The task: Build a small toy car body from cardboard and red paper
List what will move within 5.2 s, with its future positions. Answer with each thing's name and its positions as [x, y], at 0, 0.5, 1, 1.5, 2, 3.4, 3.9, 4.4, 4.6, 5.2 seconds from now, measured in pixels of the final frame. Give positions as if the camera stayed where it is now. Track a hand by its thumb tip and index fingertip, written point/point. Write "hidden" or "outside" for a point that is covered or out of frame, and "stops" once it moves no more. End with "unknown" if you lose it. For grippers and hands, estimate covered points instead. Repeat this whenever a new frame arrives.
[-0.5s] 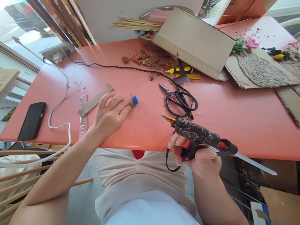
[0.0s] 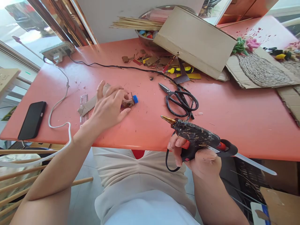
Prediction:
cardboard strip with red back: [92, 103] [92, 103] [92, 103] [92, 103] [92, 103] [92, 103] [101, 100] [95, 92] [99, 73] [109, 80]
black hot glue gun: [197, 136] [197, 136] [198, 136] [199, 136] [198, 135] hidden hidden [232, 117] stops
left hand: [129, 109]/[127, 103] [126, 105]/[129, 100] [126, 104]/[129, 101] [127, 103]/[132, 101] [125, 104]/[129, 107] [62, 106]/[63, 111] [96, 106]/[95, 95] [90, 97]/[88, 97] [85, 84]/[90, 99] [91, 62]/[88, 53]
right hand: [220, 157]/[177, 154] [221, 151]/[174, 153] [216, 151]/[179, 155] [216, 151]/[176, 147] [214, 149]/[169, 146] unknown

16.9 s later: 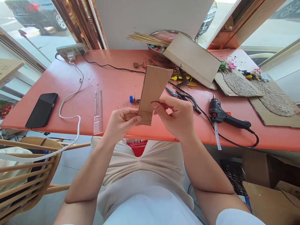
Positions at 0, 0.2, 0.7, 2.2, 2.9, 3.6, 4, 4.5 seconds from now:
cardboard strip with red back: [153, 94] [154, 95] [140, 90] [144, 99] [146, 103] [149, 89] [148, 87] [147, 88]
left hand: [149, 119]/[144, 117] [141, 112]/[141, 110] [131, 106]/[132, 91] [136, 105]/[138, 98] [141, 103]/[140, 94] [141, 98]/[139, 97] [144, 98]/[138, 97] [140, 100]/[138, 93]
right hand: [150, 103]/[145, 108] [149, 101]/[144, 107] [141, 84]/[134, 88] [144, 97]/[134, 96] [147, 99]/[135, 96] [139, 92]/[136, 94] [139, 92]/[136, 93] [137, 91]/[136, 91]

